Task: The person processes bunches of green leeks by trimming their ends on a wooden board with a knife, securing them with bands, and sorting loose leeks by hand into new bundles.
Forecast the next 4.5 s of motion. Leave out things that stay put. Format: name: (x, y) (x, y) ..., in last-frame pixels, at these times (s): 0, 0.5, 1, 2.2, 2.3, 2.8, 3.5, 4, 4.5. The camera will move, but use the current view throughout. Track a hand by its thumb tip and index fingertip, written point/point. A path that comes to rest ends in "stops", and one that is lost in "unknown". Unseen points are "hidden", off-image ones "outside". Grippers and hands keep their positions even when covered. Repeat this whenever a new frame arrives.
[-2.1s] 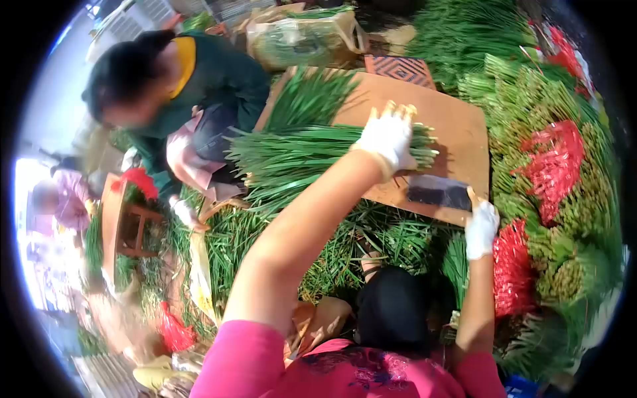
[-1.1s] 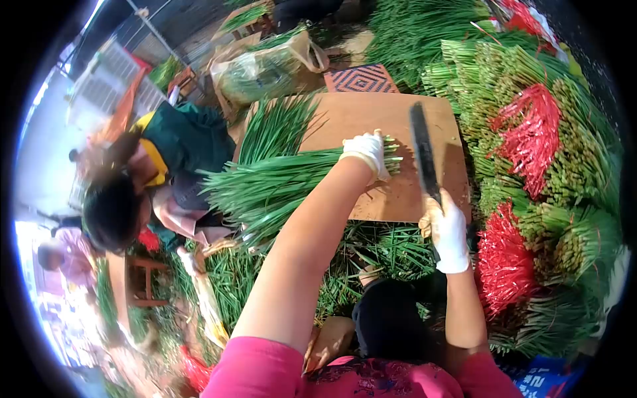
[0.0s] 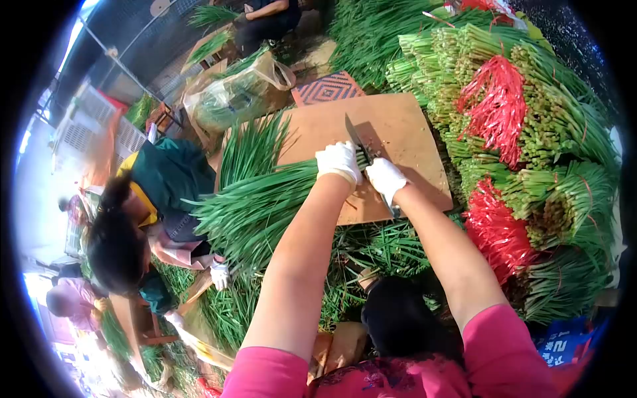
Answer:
leek bundle tied with red band: (279, 199) (299, 198) (301, 223) (295, 234) (299, 232) (265, 234) outside hidden hidden
black-handled cleaver: (359, 142) (387, 155) stops
left hand: (357, 176)/(346, 149) (353, 164)/(332, 134) (350, 232)/(330, 176) (344, 225)/(334, 183) (342, 225)/(331, 181) (249, 237)/(209, 172) outside/(176, 358) (425, 340)/(426, 301) (359, 293)/(360, 274)
right hand: (371, 183)/(377, 184) (399, 173)/(400, 169) (356, 218)/(354, 221) (394, 165)/(394, 162) (396, 214)/(395, 205) (284, 274)/(306, 157) unknown

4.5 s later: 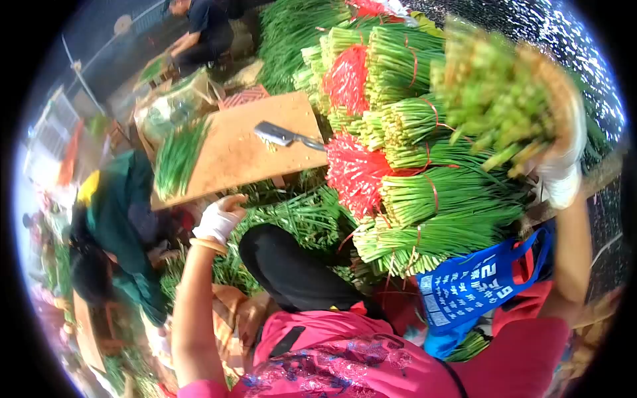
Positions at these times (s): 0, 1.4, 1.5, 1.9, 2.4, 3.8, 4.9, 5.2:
bunch of loose untrimmed leeks: hidden hidden hidden hidden hidden hidden (182, 321) (168, 313)
left hand: (242, 213)/(243, 201) (168, 322)/(173, 325) (180, 341)/(184, 343) (244, 376)/(247, 375) (177, 327)/(173, 327) (181, 337)/(184, 342) (199, 340)/(186, 342) (178, 334)/(176, 331)
right hand: (508, 146)/(512, 60) (259, 243)/(239, 233) (248, 237)/(234, 231) (227, 225)/(221, 225) (221, 276)/(221, 276) (231, 311)/(231, 309) (217, 294)/(218, 297) (206, 311)/(208, 315)

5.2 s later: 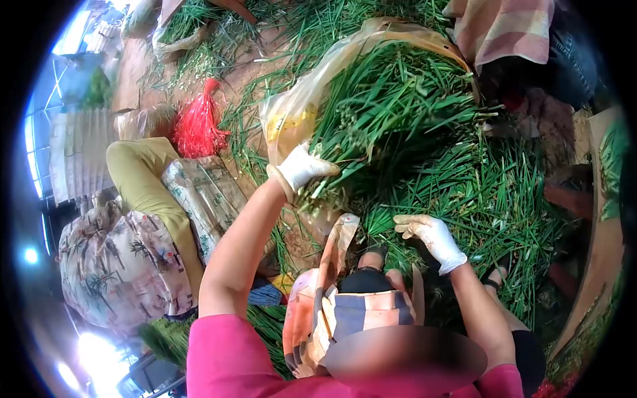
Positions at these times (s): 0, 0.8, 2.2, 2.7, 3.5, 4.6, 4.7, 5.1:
bunch of loose untrimmed leeks: (373, 124) (391, 174) (252, 334) hidden (603, 283) hidden hidden hidden
left hand: (338, 169)/(337, 146) (332, 191)/(353, 190) (248, 360)/(269, 356) unknown
right hand: (412, 225)/(400, 220) (417, 219)/(408, 220) (256, 370)/(254, 364) unknown

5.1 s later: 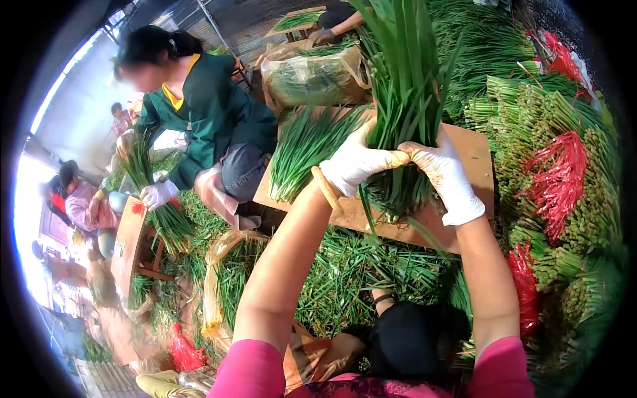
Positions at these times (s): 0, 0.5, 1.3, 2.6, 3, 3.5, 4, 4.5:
bunch of loose untrimmed leeks: (406, 114) (414, 161) (260, 389) (277, 371) (282, 384) (285, 386) (279, 381) (274, 381)
left hand: (408, 156)/(402, 120) (402, 183)/(381, 121) (267, 388)/(291, 374) outside/(280, 393) outside/(274, 391) outside/(250, 379) (260, 397)/(244, 382) outside/(241, 381)
right hand: (397, 139)/(405, 117) (417, 97)/(404, 89) outside (312, 334)/(309, 328) (294, 354)/(290, 345) (281, 360)/(277, 353) (314, 370)/(314, 358) (311, 353)/(305, 340)

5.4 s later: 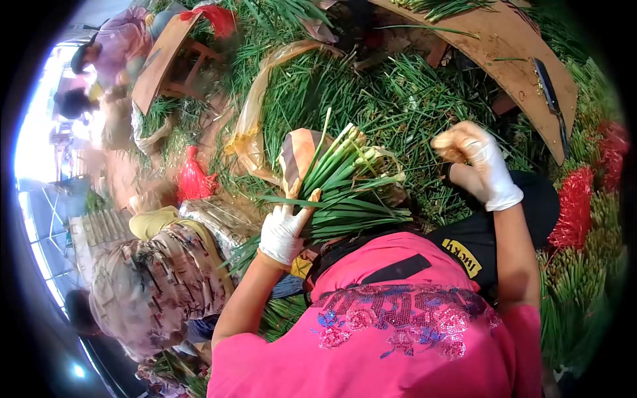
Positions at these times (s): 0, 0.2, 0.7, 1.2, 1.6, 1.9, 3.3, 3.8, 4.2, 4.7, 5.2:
bunch of loose untrimmed leeks: (336, 194) (337, 192) (336, 194) (330, 195) (335, 190) (336, 191) (334, 192) (333, 194) (334, 193) (332, 206) (330, 207)
left hand: (298, 234)/(317, 197) (314, 233)/(335, 201) (310, 239)/(330, 202) (309, 224)/(310, 190) (313, 217)/(299, 183) (315, 217)/(300, 184) (313, 216)/(294, 185) (313, 220)/(293, 187) (313, 218)/(295, 193) (309, 239)/(302, 202) (307, 240)/(309, 216)
right hand: (447, 142)/(440, 141) (377, 186)/(385, 163) (508, 124)/(504, 116) (356, 153)/(343, 146) (414, 94)/(406, 96) (395, 121)/(392, 119) (492, 80)/(482, 78) (401, 177)/(402, 172) (435, 155)/(434, 142) (399, 140)/(395, 144) (393, 198)/(387, 185)

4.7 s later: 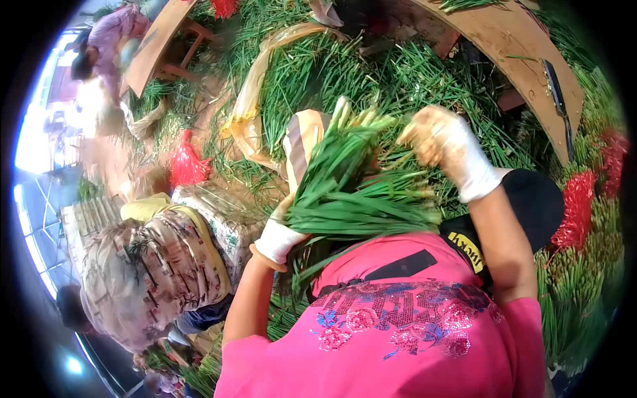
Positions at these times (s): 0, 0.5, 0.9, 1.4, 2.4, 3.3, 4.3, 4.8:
bunch of loose untrimmed leeks: (338, 194) (336, 195) (321, 198) (336, 185) (352, 187) (335, 189) (361, 203) (354, 195)
left hand: (315, 229)/(308, 190) (313, 230)/(315, 204) (310, 253)/(324, 248) (326, 265)/(332, 246) (371, 203)/(343, 133) (371, 208)/(341, 146) (357, 173)/(312, 112) (341, 180)/(335, 155)
right hand: (421, 129)/(416, 132) (405, 188)/(396, 174) (453, 150)/(452, 144) (279, 218)/(269, 193) (425, 161)/(432, 157) (358, 149)/(362, 143) (429, 34)/(394, 34) (399, 186)/(401, 168)

